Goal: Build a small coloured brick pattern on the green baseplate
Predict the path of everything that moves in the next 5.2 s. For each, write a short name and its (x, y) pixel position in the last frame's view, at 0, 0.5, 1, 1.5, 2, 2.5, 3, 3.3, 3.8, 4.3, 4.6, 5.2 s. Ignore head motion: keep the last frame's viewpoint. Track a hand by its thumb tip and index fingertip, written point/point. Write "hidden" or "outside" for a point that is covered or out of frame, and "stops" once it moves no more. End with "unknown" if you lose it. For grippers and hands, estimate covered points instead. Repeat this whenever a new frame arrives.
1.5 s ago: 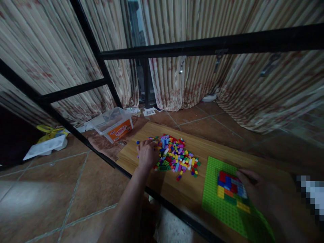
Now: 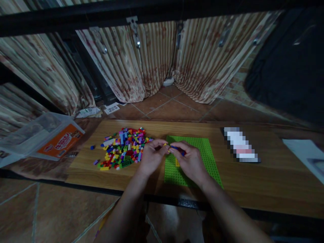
yellow brick: (166, 144) (148, 139) (155, 143) (180, 148) (201, 149) (200, 148) (194, 158) (194, 162) (194, 160) stops
dark blue-purple brick: (173, 148) (156, 161) (152, 157) hidden hidden hidden hidden hidden hidden hidden hidden hidden
left hand: (172, 147)/(170, 146) (147, 135)/(144, 133) (155, 141)/(155, 139) (180, 147)/(178, 146) (175, 147)/(176, 146) (176, 148)/(178, 146) (176, 148)/(178, 146) (177, 149)/(179, 146) (181, 152)/(183, 149) (193, 162)/(195, 161) stops
right hand: (171, 149)/(169, 147) (156, 162)/(151, 161) (161, 152)/(159, 146) (182, 150)/(179, 148) (206, 151)/(205, 150) (203, 151)/(201, 150) (199, 161)/(195, 158) (198, 165)/(196, 162) stops

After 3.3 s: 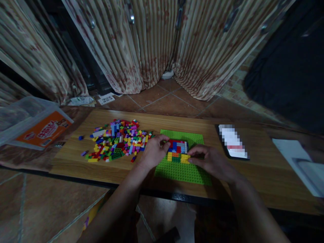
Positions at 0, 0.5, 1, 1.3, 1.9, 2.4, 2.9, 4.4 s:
yellow brick: (185, 157) (185, 156) (186, 155) (186, 156) (186, 156) (186, 156) (194, 155) (187, 158)
left hand: (169, 144)/(172, 141) (173, 147)/(176, 144) (185, 157)/(186, 157) (184, 157)/(186, 156) (185, 157)/(186, 157) (184, 157)/(185, 156) (180, 156)/(184, 155) (184, 160)/(186, 160)
right hand: (189, 160)/(187, 157) (189, 158)/(188, 157) (189, 157)/(189, 158) (189, 157)/(189, 158) (189, 157)/(188, 158) (189, 158)/(189, 158) (198, 159)/(199, 160) (188, 157)/(191, 162)

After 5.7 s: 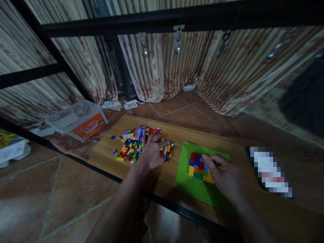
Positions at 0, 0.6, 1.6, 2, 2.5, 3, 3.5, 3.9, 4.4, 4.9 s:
long white brick: hidden hidden (170, 139) (196, 156) (208, 157) (214, 165) (211, 165) stops
left hand: (161, 154)/(168, 147) (164, 153)/(168, 143) (168, 138)/(169, 139) (194, 153)/(194, 154) (206, 157)/(207, 156) (192, 153)/(195, 152) (192, 153)/(195, 152) (192, 154)/(195, 152) stops
right hand: (204, 157)/(204, 164) (206, 156)/(205, 163) (223, 154)/(222, 164) (199, 159)/(197, 156) (212, 159)/(207, 157) (216, 162)/(213, 162) (213, 162)/(211, 158) (213, 163)/(209, 160) stops

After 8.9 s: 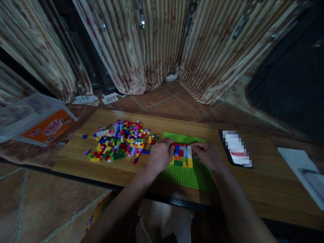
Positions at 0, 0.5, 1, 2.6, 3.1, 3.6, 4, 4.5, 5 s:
white brick: hidden hidden hidden hidden hidden hidden (126, 136) (166, 153) (164, 148)
white brick: hidden hidden hidden hidden hidden hidden (124, 138) (164, 154) (162, 147)
left hand: (172, 146)/(174, 144) (172, 146)/(174, 145) (174, 150)/(173, 141) (149, 134)/(152, 128) (99, 135)/(97, 136) (98, 134)/(99, 134) (121, 130)/(121, 130) (167, 144)/(166, 143) (171, 145)/(169, 149)
right hand: (192, 146)/(188, 148) (192, 146)/(187, 148) (189, 149)/(187, 148) (187, 156)/(186, 149) unknown

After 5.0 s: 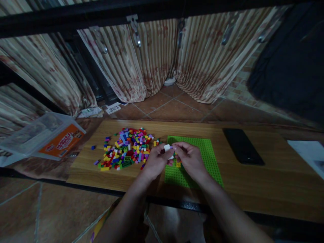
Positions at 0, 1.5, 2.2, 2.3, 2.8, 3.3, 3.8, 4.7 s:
white brick: (170, 151) (160, 151) (156, 148) (159, 150) (166, 149) (191, 149) (185, 167) (186, 166)
white brick: (168, 151) (158, 151) (155, 149) (156, 150) (161, 151) (167, 157) (168, 160) (176, 163)
left hand: (177, 148)/(175, 152) (165, 152)/(162, 152) (159, 149)/(157, 150) (161, 151)/(159, 150) (164, 152)/(163, 149) (170, 156)/(171, 154) (179, 162)/(180, 165) (182, 165)/(185, 168)
right hand: (172, 146)/(170, 147) (160, 147)/(160, 149) (162, 151)/(159, 152) (161, 149)/(158, 151) (167, 147)/(167, 150) (193, 153)/(191, 149) (190, 167)/(188, 169) (189, 167)/(190, 171)

